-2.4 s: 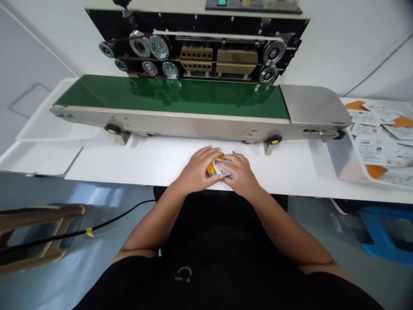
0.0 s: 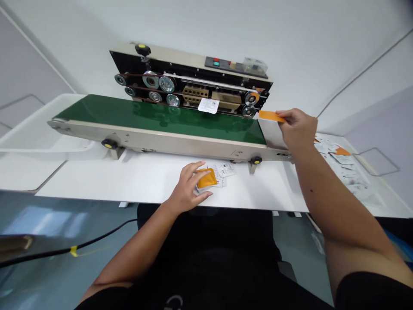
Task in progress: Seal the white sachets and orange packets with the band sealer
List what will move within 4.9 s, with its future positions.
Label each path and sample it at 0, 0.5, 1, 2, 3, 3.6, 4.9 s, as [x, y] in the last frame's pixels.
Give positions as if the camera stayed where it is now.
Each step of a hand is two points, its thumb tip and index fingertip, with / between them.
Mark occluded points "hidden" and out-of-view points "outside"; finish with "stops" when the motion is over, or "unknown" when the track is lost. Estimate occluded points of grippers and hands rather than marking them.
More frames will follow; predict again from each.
orange packet: [271, 116] [72, 142] stops
orange packet: [206, 178] [208, 178] [209, 179] [220, 184] [223, 214] [225, 222] [225, 213]
left hand: [211, 192]/[210, 172] [212, 187]/[211, 172] [215, 190]/[209, 165] [205, 180]/[207, 172] [222, 215]/[221, 216] [224, 216]/[220, 222] [223, 205]/[213, 211]
right hand: [279, 122]/[276, 118] [269, 112]/[267, 104] [224, 176]/[222, 165] [232, 196]/[226, 199] [226, 215]/[225, 219] [230, 216]/[230, 224] [227, 203]/[229, 204]

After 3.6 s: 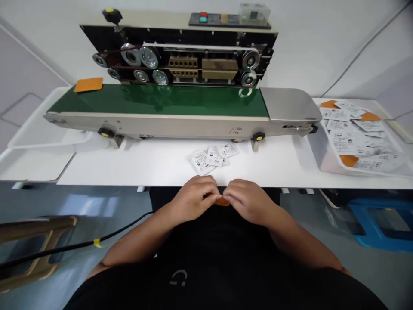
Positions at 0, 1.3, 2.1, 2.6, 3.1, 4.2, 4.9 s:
orange packet: [222, 201] [222, 190] [222, 175] [250, 125] [254, 77] [250, 73] [140, 74]
left hand: [220, 195]/[217, 201] [215, 184]/[207, 190] [219, 168]/[210, 176] [210, 154]/[208, 149] [202, 160]/[201, 155] [202, 161]/[202, 157] [203, 163]/[203, 167]
right hand: [227, 194]/[227, 202] [220, 181]/[223, 182] [222, 171]/[223, 171] [255, 122]/[258, 120] [267, 87]/[271, 82] [260, 81]/[267, 76] [230, 63]/[246, 71]

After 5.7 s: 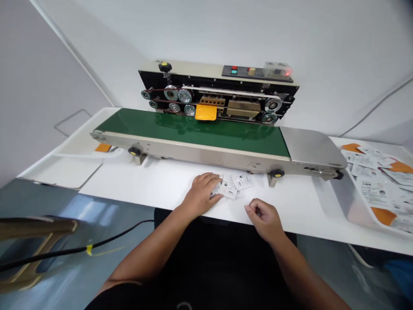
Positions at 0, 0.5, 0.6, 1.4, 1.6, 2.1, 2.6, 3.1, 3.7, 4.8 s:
white sachet: [227, 188] [227, 188] [227, 188] [227, 197] [228, 198] [227, 193] [225, 190] [288, 123] [281, 118] [224, 114]
white sachet: hidden hidden hidden hidden hidden hidden hidden [217, 186] [217, 186] [216, 195]
left hand: [222, 195]/[223, 181] [217, 190]/[220, 179] [216, 189]/[219, 179] [221, 200]/[221, 184] [221, 199]/[222, 195] [216, 189]/[215, 192] [214, 201]/[220, 198] [219, 196]/[218, 177] [221, 196]/[218, 174] [217, 205]/[226, 199]
right hand: [246, 207]/[255, 217] [245, 210]/[255, 220] [245, 210]/[255, 220] [236, 205]/[231, 204] [236, 205]/[232, 204] [235, 199]/[234, 198] [244, 198]/[238, 186] [298, 133]/[311, 124] [291, 122]/[303, 117] [241, 193]/[237, 187]

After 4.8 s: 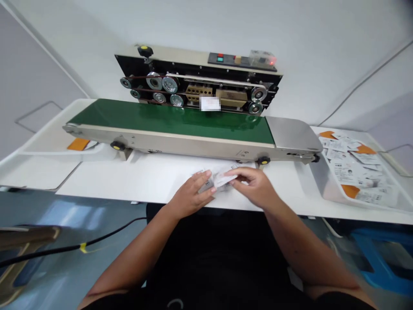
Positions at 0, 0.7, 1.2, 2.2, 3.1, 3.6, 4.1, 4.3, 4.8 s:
white sachet: [223, 179] [270, 109] [242, 108] [242, 108] [242, 108] [242, 108] hidden hidden hidden
white sachet: [206, 185] [202, 181] [206, 184] [278, 103] [93, 101] stops
white sachet: hidden [224, 181] [224, 181] [224, 181] [224, 181] [219, 174] [268, 134] [277, 114] [269, 109]
left hand: [208, 195]/[216, 188] [205, 188]/[202, 166] [209, 190]/[207, 167] [222, 196]/[223, 170] [222, 193]/[220, 171] [218, 188]/[218, 171] [220, 189]/[217, 164] [218, 189]/[219, 166] [218, 188]/[220, 168]
right hand: [230, 180]/[226, 175] [272, 109]/[276, 108] [240, 160]/[238, 154] [278, 109]/[287, 110] [273, 107]/[269, 106] [230, 179]/[229, 171] [268, 144]/[269, 141] [285, 111]/[279, 111] [267, 101]/[279, 99]

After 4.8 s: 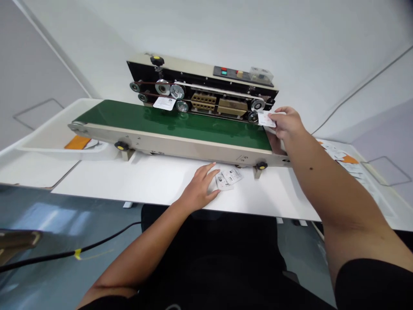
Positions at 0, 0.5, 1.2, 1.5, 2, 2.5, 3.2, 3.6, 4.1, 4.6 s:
white sachet: [267, 119] [244, 117] [244, 117] [244, 117] [244, 117] [244, 117] [244, 117] hidden hidden hidden
white sachet: [223, 180] [223, 180] [224, 189] [222, 189] [214, 185] [268, 129] [246, 116] [236, 126] [269, 122] [254, 116]
left hand: [218, 190]/[221, 171] [222, 195]/[221, 175] [220, 196]/[222, 180] [217, 193]/[221, 181] [215, 187]/[212, 185] [224, 204]/[227, 180] [221, 195]/[223, 191] [221, 196]/[222, 192] [220, 196]/[223, 191] [217, 189]/[219, 189]
right hand: [265, 112]/[276, 110] [246, 176]/[243, 172] [227, 196]/[222, 184] [229, 195]/[223, 189] [225, 190]/[222, 184] [274, 132]/[275, 128] [256, 122]/[255, 119] [251, 121]/[247, 123] [272, 116]/[279, 112] [280, 111]/[284, 109]

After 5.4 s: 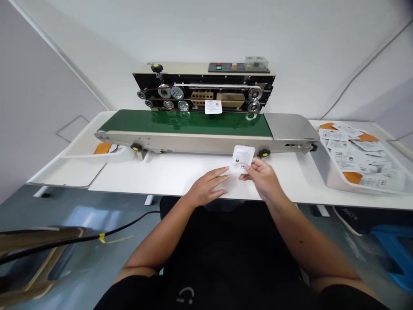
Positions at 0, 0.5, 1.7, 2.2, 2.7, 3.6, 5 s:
white sachet: [242, 159] [276, 106] [246, 94] [246, 94] [246, 94] [246, 94] hidden
bunch of white and orange packets: hidden hidden hidden [333, 127] [337, 125] [346, 121] [227, 173]
left hand: [225, 191]/[230, 177] [224, 186]/[228, 175] [222, 182]/[228, 175] [226, 185]/[232, 180] [226, 183]/[231, 178] [226, 182]/[231, 182] [229, 185]/[232, 171]
right hand: [243, 163]/[242, 160] [274, 112]/[280, 112] [350, 103]/[359, 87] [329, 141]/[328, 123] unknown

